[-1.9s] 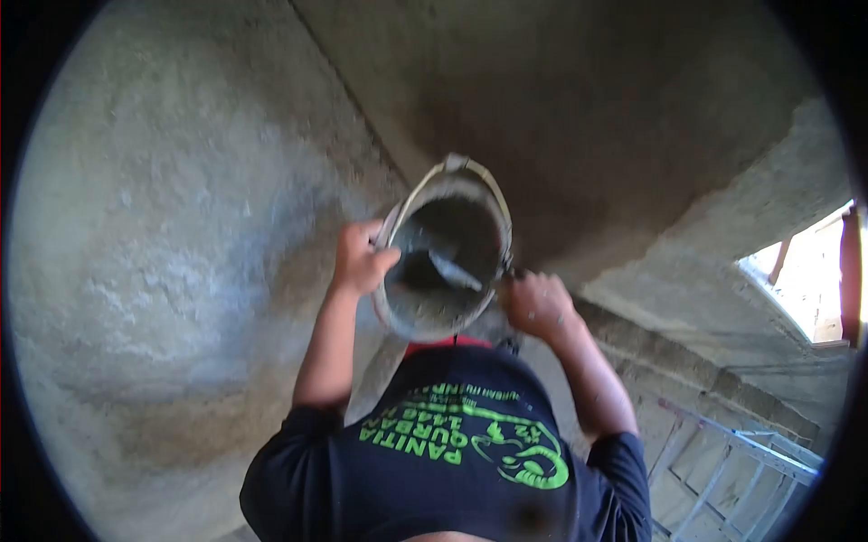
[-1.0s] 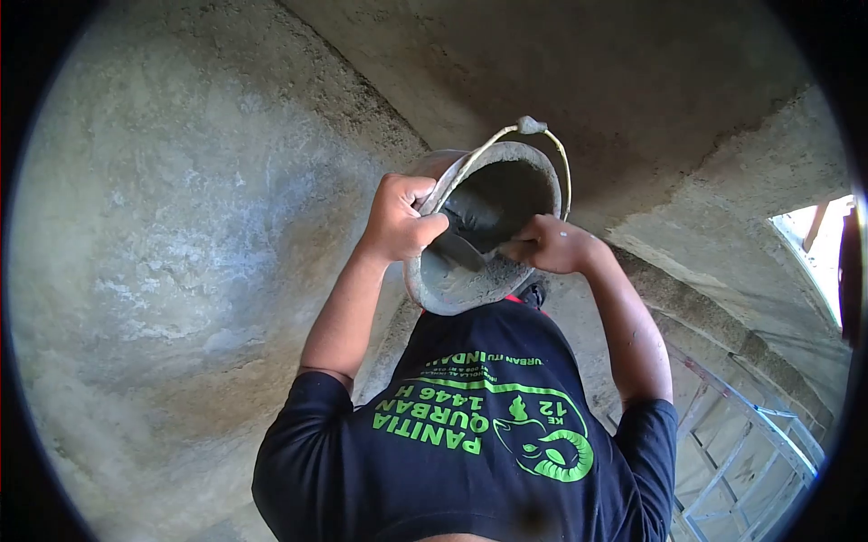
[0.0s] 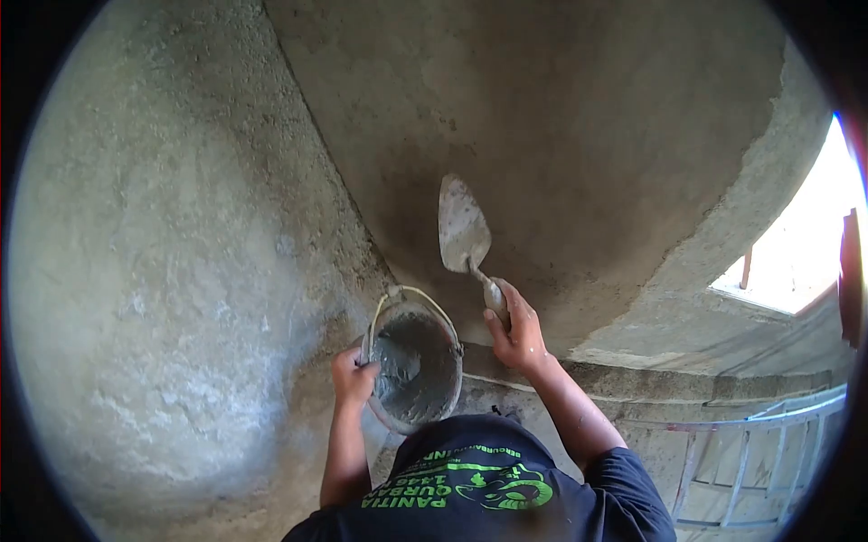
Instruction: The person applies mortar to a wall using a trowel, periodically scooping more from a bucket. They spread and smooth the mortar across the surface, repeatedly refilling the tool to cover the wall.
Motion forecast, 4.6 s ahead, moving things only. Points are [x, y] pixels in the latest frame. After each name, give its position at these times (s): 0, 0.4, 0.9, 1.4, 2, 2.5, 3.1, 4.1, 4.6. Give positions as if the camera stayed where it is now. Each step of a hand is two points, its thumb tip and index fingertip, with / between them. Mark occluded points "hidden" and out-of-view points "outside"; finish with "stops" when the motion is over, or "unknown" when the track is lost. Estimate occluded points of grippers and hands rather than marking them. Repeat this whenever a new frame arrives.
gray mortar bucket: [414, 366] [393, 366] [379, 373] [381, 375] [390, 378] [387, 377] [396, 380] [404, 389] [403, 385]
pointed metal trowel: [462, 233] [460, 167] [467, 143] [473, 145] [464, 222] outside [482, 238] [485, 272] [488, 66]
left hand: [373, 365]/[370, 369] [358, 358]/[349, 362] [354, 366]/[340, 367] [354, 369]/[342, 371] [363, 375]/[350, 377] [360, 374]/[348, 377] [369, 378]/[358, 380] [374, 393]/[362, 394] [371, 390]/[357, 393]
right hand: [490, 315]/[495, 281] [460, 243]/[480, 216] [477, 227]/[496, 201] [498, 233]/[508, 201] [489, 290]/[500, 262] outside [535, 282]/[523, 251] [527, 309]/[519, 284] [538, 151]/[550, 115]

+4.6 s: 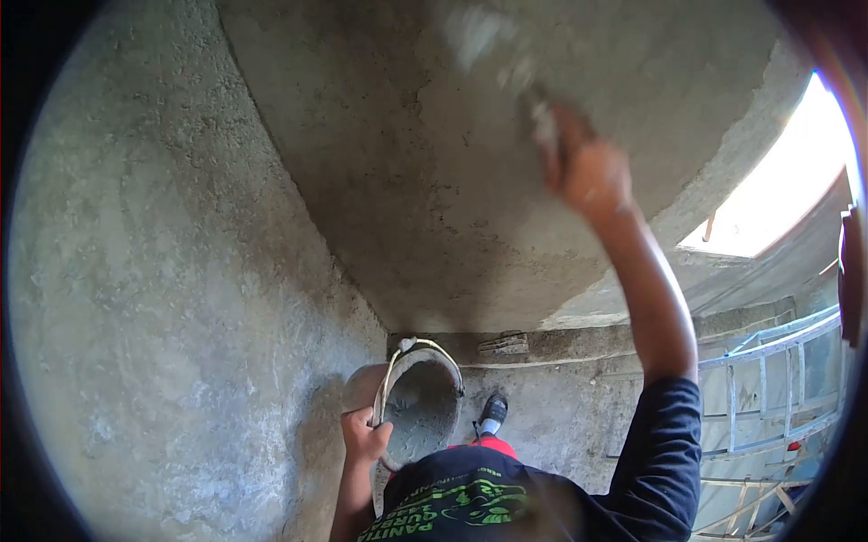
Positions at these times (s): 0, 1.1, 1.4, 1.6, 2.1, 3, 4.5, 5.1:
gray mortar bucket: [416, 408] [407, 377] [435, 371] [449, 367] [448, 364] [414, 383] [400, 390] [405, 396]
pointed metal trowel: [488, 45] [447, 382] [424, 379] [427, 373] [426, 378] [482, 201] [461, 241] [424, 224]
left hand: [385, 423]/[370, 430] [367, 383]/[352, 392] [386, 376]/[367, 382] [400, 371]/[380, 376] [411, 361]/[394, 366] [372, 385]/[366, 391] [361, 395]/[352, 400] [368, 399]/[359, 404]
right hand: [548, 141]/[558, 102] [510, 404]/[508, 384] [483, 386]/[480, 376] [484, 378]/[483, 373] [457, 383]/[456, 390] [511, 285]/[523, 253] [488, 298]/[497, 273] [462, 285]/[463, 256]

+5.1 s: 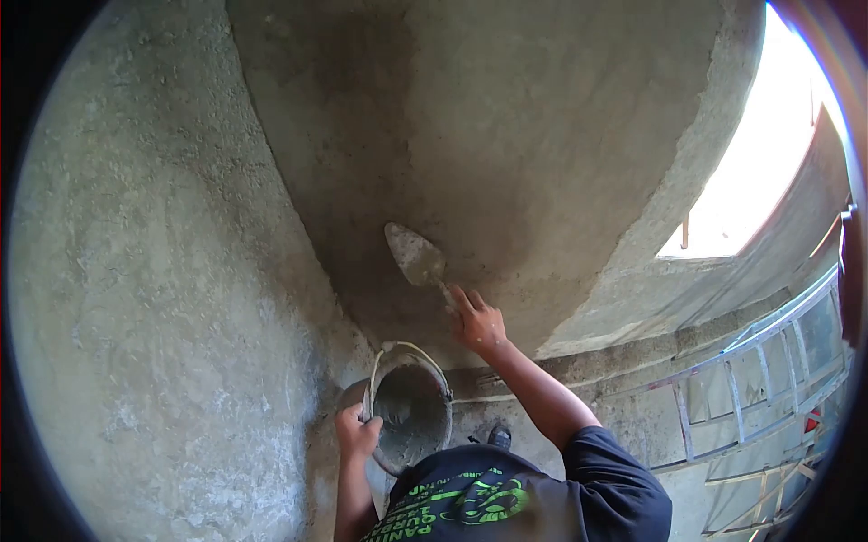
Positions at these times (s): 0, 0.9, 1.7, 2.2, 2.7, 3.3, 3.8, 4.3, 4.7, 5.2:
gray mortar bucket: [408, 413] [405, 421] [421, 405] [448, 378] [459, 374] [451, 380] [424, 381] [421, 399] [407, 408] [403, 412]
pointed metal trowel: [418, 257] [441, 194] [481, 388] [446, 402] [443, 393] [424, 395] [440, 385] [449, 222] [432, 241] [426, 240]
left hand: [374, 418]/[366, 423] [374, 426]/[365, 432] [383, 411]/[380, 414] [406, 394]/[395, 402] [411, 384]/[403, 390] [401, 383]/[388, 386] [375, 386]/[368, 390] [387, 398]/[375, 404] [373, 409]/[363, 413] [371, 413]/[359, 418]
right hand: [454, 310]/[454, 284] [471, 262]/[476, 233] [515, 420]/[514, 408] [496, 395]/[493, 392] [485, 392]/[484, 394] [465, 395]/[465, 394] [499, 389]/[488, 408] [490, 293]/[492, 260] [471, 303]/[470, 270] [469, 299]/[463, 269]

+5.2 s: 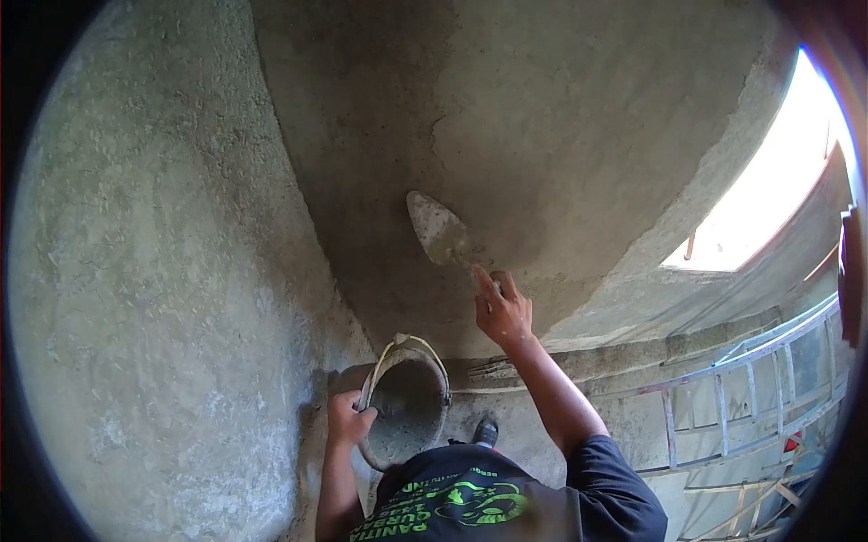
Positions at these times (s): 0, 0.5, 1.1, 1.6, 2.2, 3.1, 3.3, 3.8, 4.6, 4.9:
gray mortar bucket: [403, 409] [408, 412] [406, 421] [407, 423] [409, 424] [415, 428] [414, 428] [416, 429] [420, 433] [425, 419]
pointed metal trowel: [439, 232] [452, 187] [442, 201] [474, 203] [449, 185] [456, 265] [473, 218] [467, 255] [480, 360] [496, 312]
left hand: [370, 410]/[356, 415] [375, 414]/[361, 418] [373, 422]/[361, 428] [373, 426]/[362, 433] [377, 428]/[366, 433] [382, 432]/[371, 437] [381, 431]/[370, 436] [382, 436]/[370, 442] [387, 439]/[378, 445] [392, 427]/[385, 433]
right hand: [480, 296]/[477, 266] [486, 268]/[484, 234] [496, 272]/[484, 239] [499, 274]/[499, 244] [506, 251]/[496, 214] [497, 319]/[486, 294] [491, 292]/[493, 266] [496, 316]/[497, 292] [496, 395]/[499, 376] [515, 366]/[519, 343]

